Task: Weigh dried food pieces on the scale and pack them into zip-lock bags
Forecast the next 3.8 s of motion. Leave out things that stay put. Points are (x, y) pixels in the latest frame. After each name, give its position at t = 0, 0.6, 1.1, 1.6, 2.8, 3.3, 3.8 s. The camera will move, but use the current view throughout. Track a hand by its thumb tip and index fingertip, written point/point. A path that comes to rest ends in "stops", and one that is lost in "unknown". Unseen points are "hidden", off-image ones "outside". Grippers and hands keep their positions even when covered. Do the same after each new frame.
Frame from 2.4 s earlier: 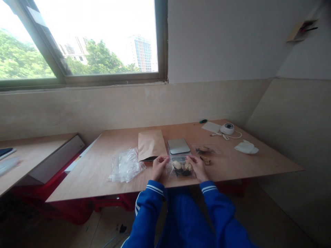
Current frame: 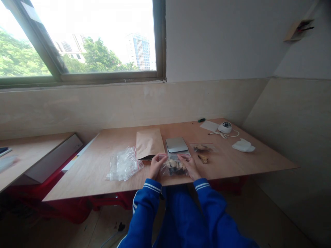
right hand: (179, 156)/(178, 155) (179, 157)/(178, 156) (178, 158)/(176, 156) (176, 159)/(175, 158) (174, 161)/(174, 161) stops

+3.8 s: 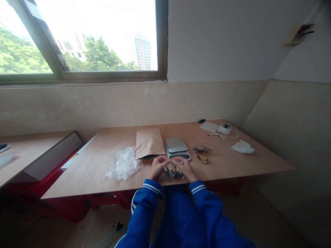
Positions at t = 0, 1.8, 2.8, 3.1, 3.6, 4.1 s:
filled zip-lock bag of dried food: (172, 170) (201, 144) stops
orange-brown dried food piece: (203, 159) (203, 159) (201, 159) (185, 144) (180, 144) (180, 144)
left hand: (171, 161)/(170, 161) (162, 155)/(166, 156) (156, 154)/(159, 157) (148, 158)/(148, 154) (145, 159)/(146, 151) (149, 155)/(150, 152)
right hand: (173, 160)/(172, 161) (210, 136)/(218, 133) (200, 160)/(198, 156) (184, 146)/(184, 143) (159, 166)/(152, 161) (157, 159)/(153, 158)

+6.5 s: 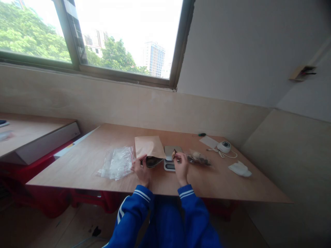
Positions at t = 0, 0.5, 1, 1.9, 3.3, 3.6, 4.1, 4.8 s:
bunch of dark dried food pieces: (177, 156) (175, 152) (170, 150) stops
pale cream dried food piece: hidden hidden hidden hidden (152, 163) (177, 160) (172, 155) (172, 156)
right hand: (175, 157)/(174, 157) (175, 153)/(172, 152) (178, 153)/(173, 149) (175, 164)/(169, 162) (152, 166)/(150, 160) (172, 163)/(178, 156) (170, 157)/(169, 150) (152, 163)/(149, 160)

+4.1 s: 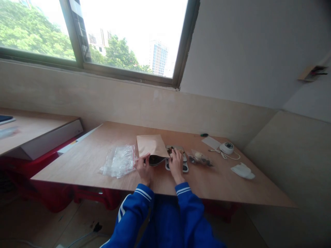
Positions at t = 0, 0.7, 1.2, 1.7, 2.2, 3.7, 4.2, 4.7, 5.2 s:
empty clear zip-lock bag: hidden hidden hidden hidden hidden hidden (118, 154) (167, 153) (166, 158)
small tan dried food piece: hidden hidden hidden (152, 166) (183, 159) (181, 156) stops
left hand: (148, 157)/(149, 155) (147, 157)/(148, 155) (145, 157)/(146, 155) (145, 156)/(145, 155) (144, 156)/(145, 154) (136, 162)/(135, 155) (122, 154)/(120, 156) (164, 174)/(167, 167) (162, 167)/(164, 165)
right hand: (172, 156)/(171, 150) (153, 162)/(150, 159) (150, 158)/(149, 160) (153, 169)/(152, 161) (184, 160)/(183, 158) (195, 164)/(191, 165) (196, 163)/(191, 165) (167, 165)/(163, 161) (166, 164)/(163, 165)

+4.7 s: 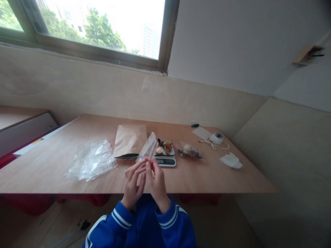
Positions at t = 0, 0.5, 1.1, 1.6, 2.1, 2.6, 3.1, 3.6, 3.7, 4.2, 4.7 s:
empty clear zip-lock bag: (148, 149) (147, 156) (146, 158) (143, 158) (143, 157) (142, 156) (139, 152) stops
small dark dried mushroom piece: hidden hidden hidden hidden (161, 140) (167, 142) (183, 165) (183, 166) (183, 166) (183, 165) (168, 155)
left hand: (144, 174)/(147, 166) (143, 166)/(144, 163) (135, 160)/(135, 160) (135, 161)/(134, 160) (134, 160)/(134, 159) (134, 160)/(133, 159) (133, 159)/(132, 157) stops
right hand: (147, 164)/(143, 159) (147, 163)/(144, 164) (166, 155)/(165, 155) (170, 147)/(171, 148) (160, 141)/(160, 141) (170, 144)/(170, 144) (184, 167)/(185, 167) (188, 168)/(188, 165) (188, 168)/(188, 166) (183, 168)/(184, 167) (168, 156)/(166, 156)

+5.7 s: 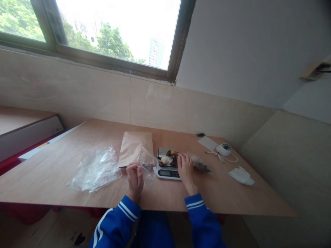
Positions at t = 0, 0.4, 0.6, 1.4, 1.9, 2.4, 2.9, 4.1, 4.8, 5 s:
small tan dried food piece: (175, 160) (175, 160) (175, 160) (175, 160) (174, 170) (175, 170) (175, 172) (172, 163) (172, 163) hidden
right hand: (179, 157)/(177, 155) (177, 153)/(174, 150) (183, 161)/(179, 156) (178, 167)/(176, 163) (174, 171)/(173, 169) (176, 170)/(174, 170) (174, 173)/(173, 170) (189, 174)/(186, 173) (182, 175)/(179, 170) (174, 172)/(171, 163)

